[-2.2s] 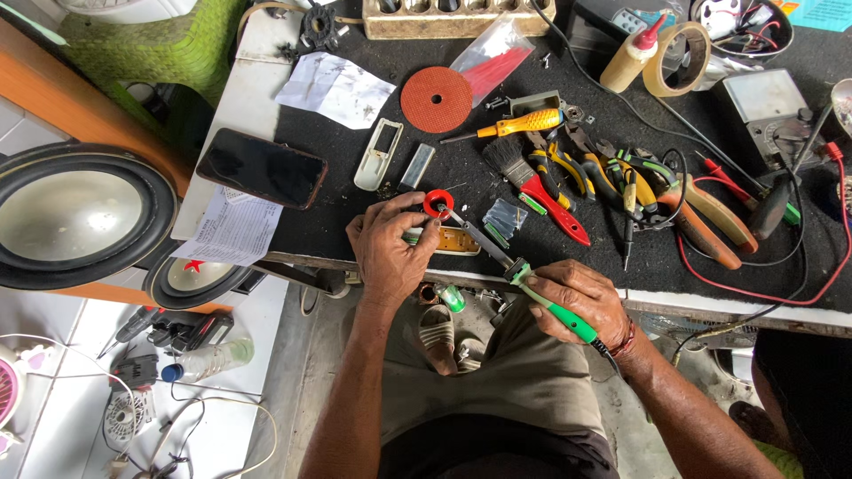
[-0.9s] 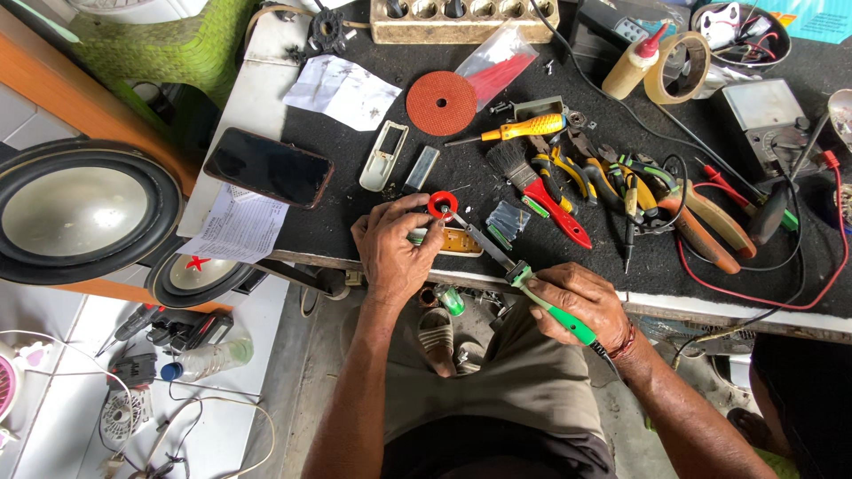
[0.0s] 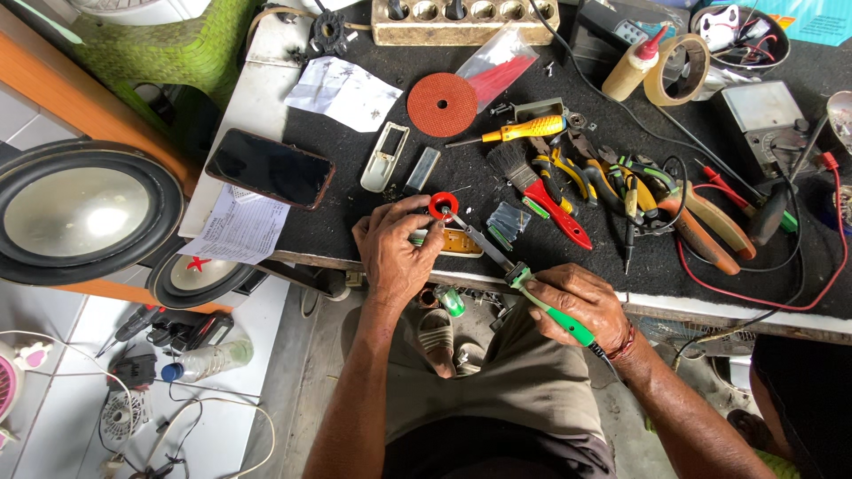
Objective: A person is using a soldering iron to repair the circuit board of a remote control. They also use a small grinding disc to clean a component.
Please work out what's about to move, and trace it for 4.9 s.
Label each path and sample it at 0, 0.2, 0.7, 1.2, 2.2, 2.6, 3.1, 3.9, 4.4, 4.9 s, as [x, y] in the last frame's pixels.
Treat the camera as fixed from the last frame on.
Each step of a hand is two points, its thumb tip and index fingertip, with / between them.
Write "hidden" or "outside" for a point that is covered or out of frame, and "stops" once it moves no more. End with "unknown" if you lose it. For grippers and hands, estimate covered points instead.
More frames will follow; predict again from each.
green soldering iron: [522, 277] [522, 277] [521, 276] [522, 278] [528, 274] [529, 274] [544, 260] stops
right hand: [534, 308]/[525, 291] [533, 309]/[525, 291] [533, 309]/[525, 292] [533, 309]/[526, 292] [540, 306]/[531, 286] [541, 305]/[532, 285] [548, 295]/[549, 271] stops

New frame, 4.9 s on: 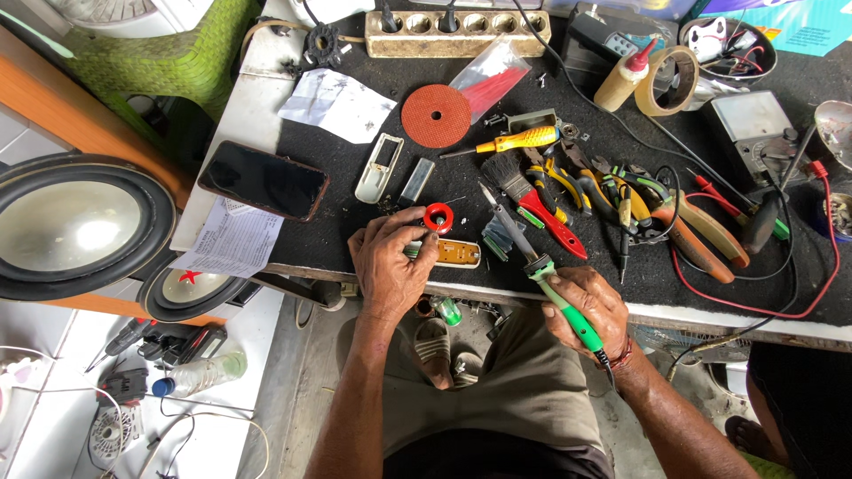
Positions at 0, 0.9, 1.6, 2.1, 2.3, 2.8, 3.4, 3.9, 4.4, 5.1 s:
green soldering iron: [542, 270] [533, 281] [519, 288] stops
right hand: [544, 305]/[545, 282] [542, 315]/[540, 291] [536, 321]/[526, 296] stops

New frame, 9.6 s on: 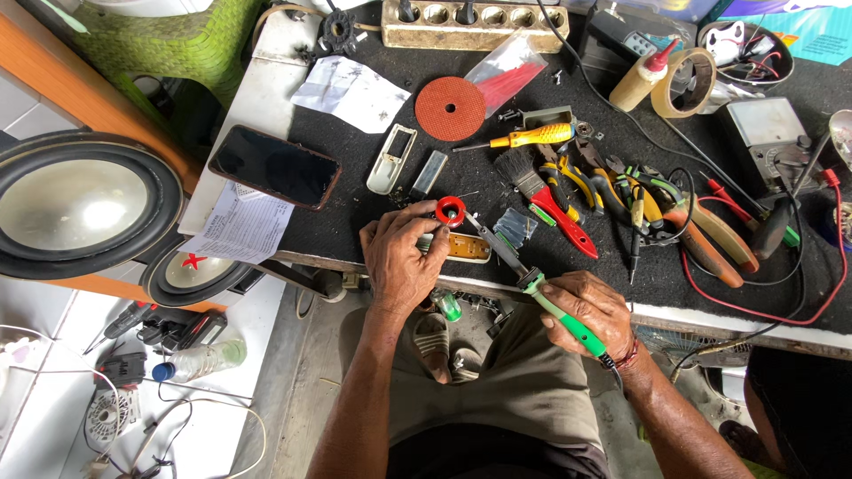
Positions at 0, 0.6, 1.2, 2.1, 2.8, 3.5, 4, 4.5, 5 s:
green soldering iron: [532, 282] [534, 281] [559, 279] [601, 277] outside outside stops
small green battery: [447, 222] [448, 222] [452, 217] hidden hidden hidden [453, 221] [431, 192] [418, 207]
left hand: [446, 231]/[442, 230] [446, 232]/[443, 229] [473, 240]/[451, 213] [438, 234]/[430, 213] [428, 249]/[399, 217] [455, 245]/[429, 205] [462, 229]/[458, 214] [435, 203]/[439, 188] [419, 213]/[417, 198]
right hand: [546, 317]/[540, 293] [547, 316]/[541, 293] [555, 312]/[551, 287] [573, 317]/[566, 294] outside [848, 232]/outside [517, 169]/[515, 158] [445, 128]/[460, 68] [441, 123]/[448, 63]

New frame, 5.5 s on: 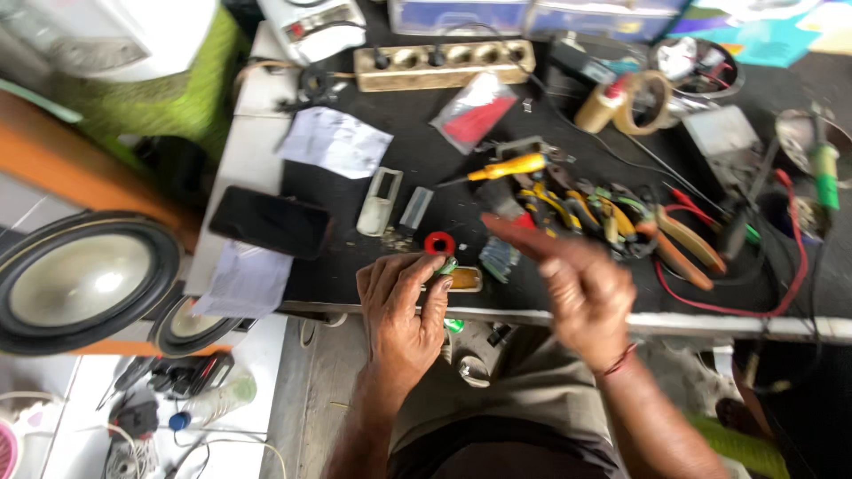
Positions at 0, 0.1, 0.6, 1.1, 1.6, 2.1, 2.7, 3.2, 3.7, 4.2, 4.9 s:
red-brown grinding disc: [519, 236] [512, 258] [507, 303] [500, 334] [563, 308] [504, 329] [509, 300] [508, 334] [511, 333] [495, 369] [585, 222]
small green battery: [447, 266] [471, 274] [473, 313] [473, 308] [472, 304] [465, 333] [463, 322] hidden hidden hidden [458, 328]
left hand: [446, 275]/[447, 257] [466, 284]/[465, 265] [465, 308]/[474, 304] [461, 312]/[471, 299] [460, 308]/[467, 290] [458, 316]/[465, 301] [447, 324]/[457, 317] [462, 311]/[469, 298] [456, 323]/[468, 314] [449, 328]/[463, 320] [451, 330]/[458, 321]
right hand: [551, 256]/[553, 238] [539, 291]/[534, 270] [536, 376]/[509, 326] [528, 387]/[502, 348] [577, 370]/[568, 325] [524, 379]/[506, 344] [521, 342]/[502, 323] [525, 297]/[516, 273] [524, 303]/[514, 280] [516, 321]/[503, 295] [611, 207]/[612, 191]

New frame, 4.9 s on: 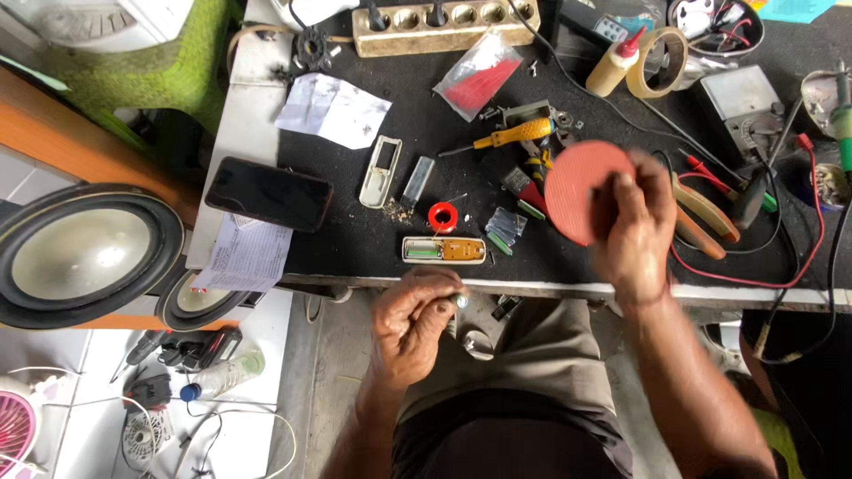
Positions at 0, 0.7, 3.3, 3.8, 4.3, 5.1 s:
green soldering iron: [843, 122] hidden hidden hidden [666, 263] [530, 274]
red-brown grinding disc: [591, 192] [590, 135] stops
small green battery: [458, 301] [406, 249] [443, 219] [444, 224] [428, 232] [440, 228]
left hand: [451, 302]/[458, 293] [403, 258]/[402, 245] [445, 223]/[447, 209] [443, 229]/[450, 214] [431, 235]/[429, 227] [439, 240]/[436, 240]
right hand: [619, 174]/[620, 158] [607, 227]/[616, 192] unknown

